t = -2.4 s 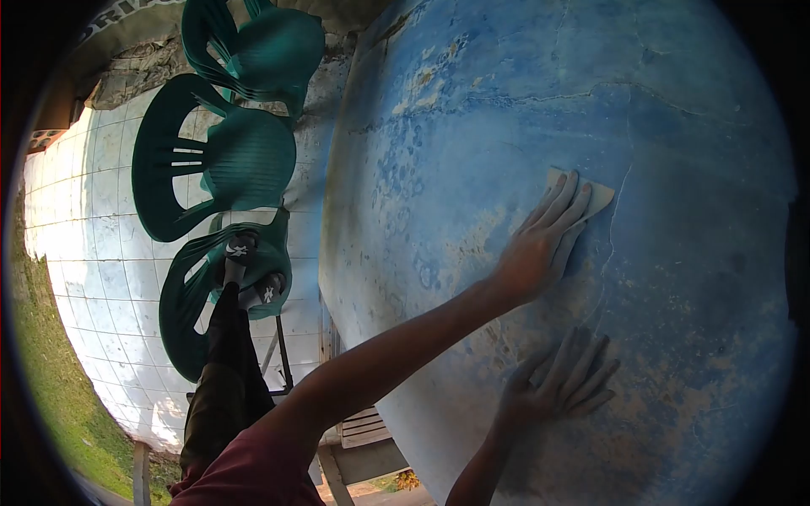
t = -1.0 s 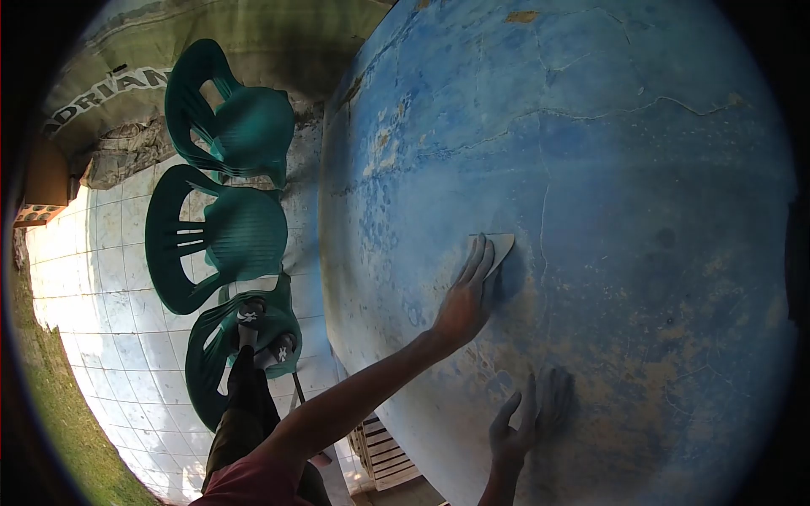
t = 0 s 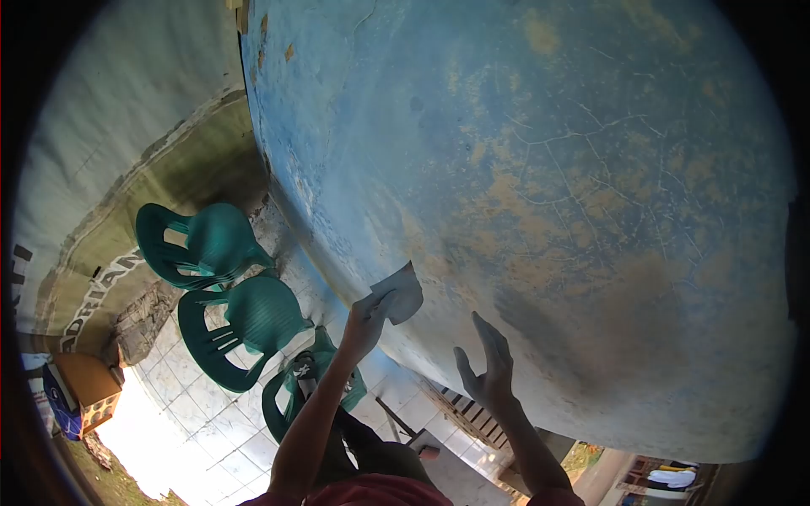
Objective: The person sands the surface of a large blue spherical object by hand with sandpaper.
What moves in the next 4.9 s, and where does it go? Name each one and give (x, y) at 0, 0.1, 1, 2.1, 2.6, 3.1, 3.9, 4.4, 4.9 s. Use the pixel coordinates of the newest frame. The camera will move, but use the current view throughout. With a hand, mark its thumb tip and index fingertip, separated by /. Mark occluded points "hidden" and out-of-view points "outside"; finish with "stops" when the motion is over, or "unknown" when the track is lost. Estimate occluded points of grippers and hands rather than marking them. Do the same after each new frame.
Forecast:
folded sandpaper sheet: (397, 293) (411, 311) (689, 415) (674, 428) (677, 458) (678, 435) (678, 412) (673, 423) (663, 421)
left hand: (394, 299)/(399, 293) (401, 313)/(407, 308) (645, 395)/(659, 389) (693, 335)/(729, 326) (696, 345)/(724, 339) (702, 375)/(720, 375) (701, 375)/(711, 377) (699, 377)/(710, 382) (690, 381)/(704, 390)
right hand: (459, 349)/(467, 322) (452, 347)/(458, 325) (686, 410)/(680, 421) (680, 417)/(686, 414) (678, 453)/(676, 462) (682, 424)/(690, 433) (668, 410)/(685, 413) (662, 435)/(670, 439) (654, 432)/(660, 443)

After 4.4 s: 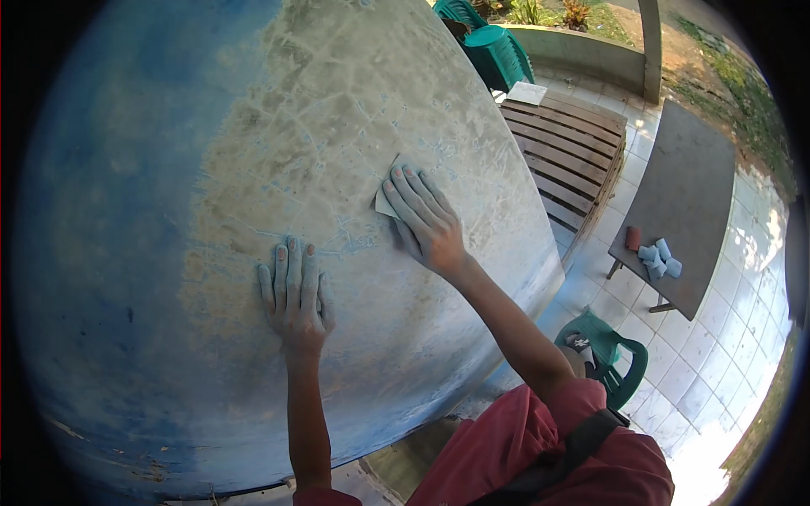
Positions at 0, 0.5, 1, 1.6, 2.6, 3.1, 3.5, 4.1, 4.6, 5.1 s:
folded sandpaper sheet: (395, 190) (408, 185) (424, 178) (521, 164) (500, 118) (523, 156) (527, 168) (447, 215) (478, 215) (502, 227)
left hand: (319, 273)/(313, 244) (335, 252)/(328, 222) (372, 225)/(371, 185) (379, 213)/(377, 173) (401, 183)/(424, 137) (423, 180)/(450, 137) (435, 189)/(460, 148) (397, 241)/(408, 200) (390, 258)/(407, 224) (440, 259)/(456, 227)
right hand: (420, 181)/(423, 150) (435, 167)/(445, 138) (440, 187)/(445, 156) (506, 166)/(508, 158) (482, 135)/(499, 112) (509, 169)/(522, 152) (512, 177)/(525, 164) (444, 239)/(454, 208) (476, 233)/(488, 212) (487, 245)/(506, 226)

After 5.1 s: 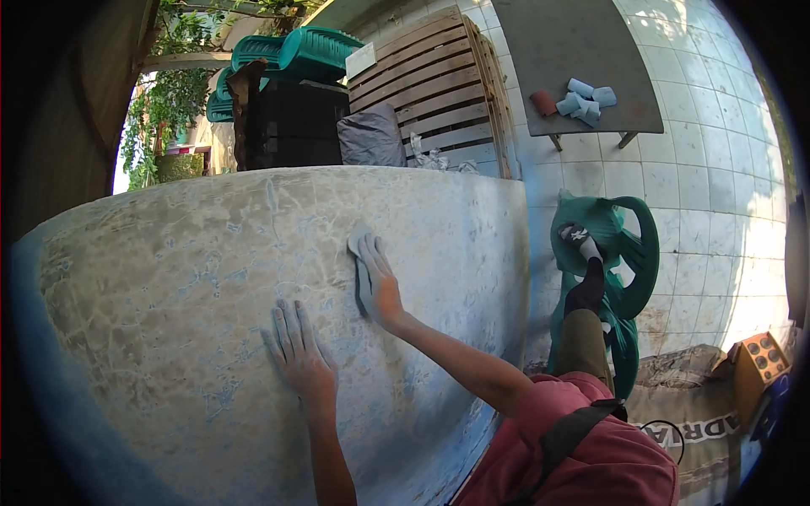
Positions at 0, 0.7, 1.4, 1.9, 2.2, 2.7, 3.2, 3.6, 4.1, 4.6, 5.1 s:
folded sandpaper sheet: (361, 242) (419, 208) (407, 205) (437, 176) (436, 189) (458, 206) (441, 211) (425, 219) (427, 232) (453, 233) (434, 236)
left hand: (313, 335)/(296, 302) (371, 279)/(361, 250) (394, 255)/(378, 238) unknown
right hand: (363, 270)/(362, 237) (418, 227)/(420, 210) (409, 222)/(408, 199) (434, 187)/(439, 172) (436, 200)/(434, 187) (452, 211)/(456, 200) (439, 224)/(441, 208) (425, 234)/(424, 215) (427, 247)/(429, 228) (447, 238)/(445, 232) (438, 250)/(438, 232)

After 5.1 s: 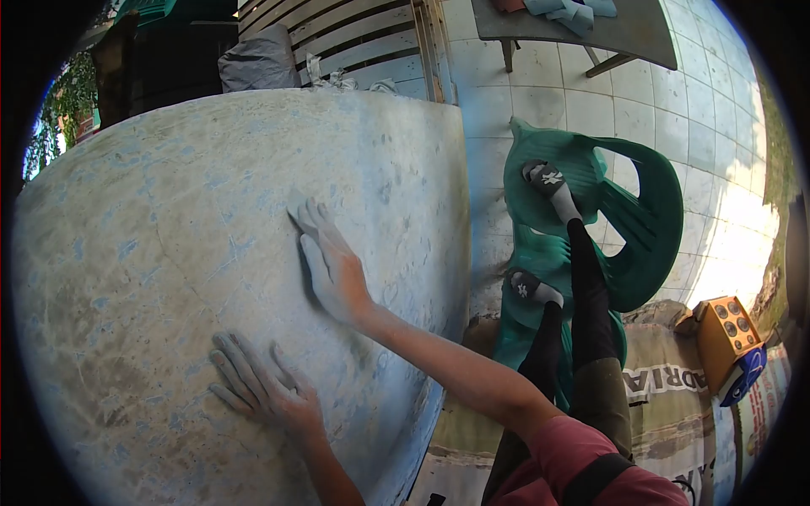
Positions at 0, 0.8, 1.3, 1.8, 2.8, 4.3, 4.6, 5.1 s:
folded sandpaper sheet: (304, 216) (197, 284) (257, 180) (291, 237) (363, 241) (302, 308) (315, 305) (295, 316)
left hand: (271, 348)/(232, 330) (261, 388)/(218, 373) (247, 395)/(205, 370) (243, 375)/(204, 341) (287, 403)/(254, 378) (314, 434)/(285, 414) (314, 431)/(287, 413) (295, 441)/(258, 431)
right hand: (316, 243)/(313, 206) (232, 299)/(205, 254) (234, 250)/(226, 193) (296, 269)/(292, 232) (356, 260)/(359, 232) (321, 333)/(319, 299) (324, 334)/(320, 301) (291, 353)/(278, 323)

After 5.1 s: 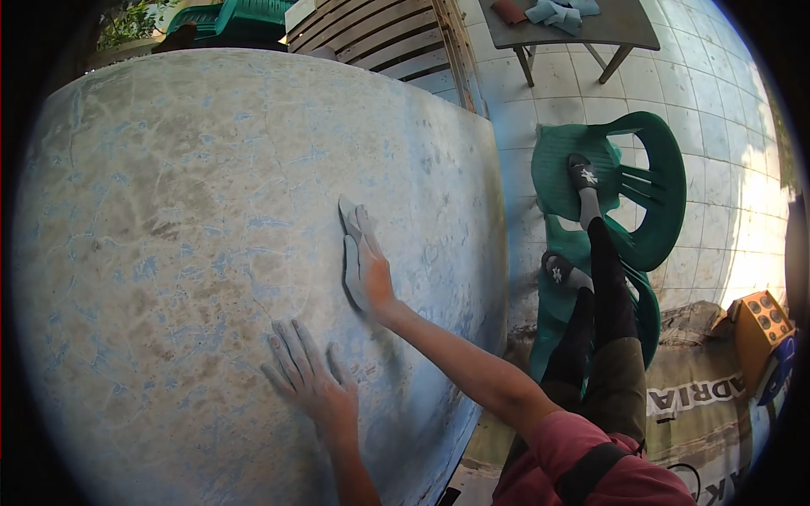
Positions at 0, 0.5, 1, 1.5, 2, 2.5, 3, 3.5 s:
folded sandpaper sheet: (351, 216) (242, 276) (295, 205) (225, 323) (393, 243) (329, 271) (378, 250) (415, 248)
left hand: (327, 349)/(293, 324) (334, 360)/(302, 338) (332, 366)/(300, 343) (334, 371)/(305, 351) (315, 376)/(293, 351) (323, 364)/(306, 345) unknown
right hand: (341, 256)/(337, 218) (262, 305)/(237, 269) (295, 238)/(296, 196) (250, 346)/(217, 319) (385, 253)/(392, 230) (337, 298)/(323, 267) (376, 271)/(378, 245) (411, 252)/(412, 241)

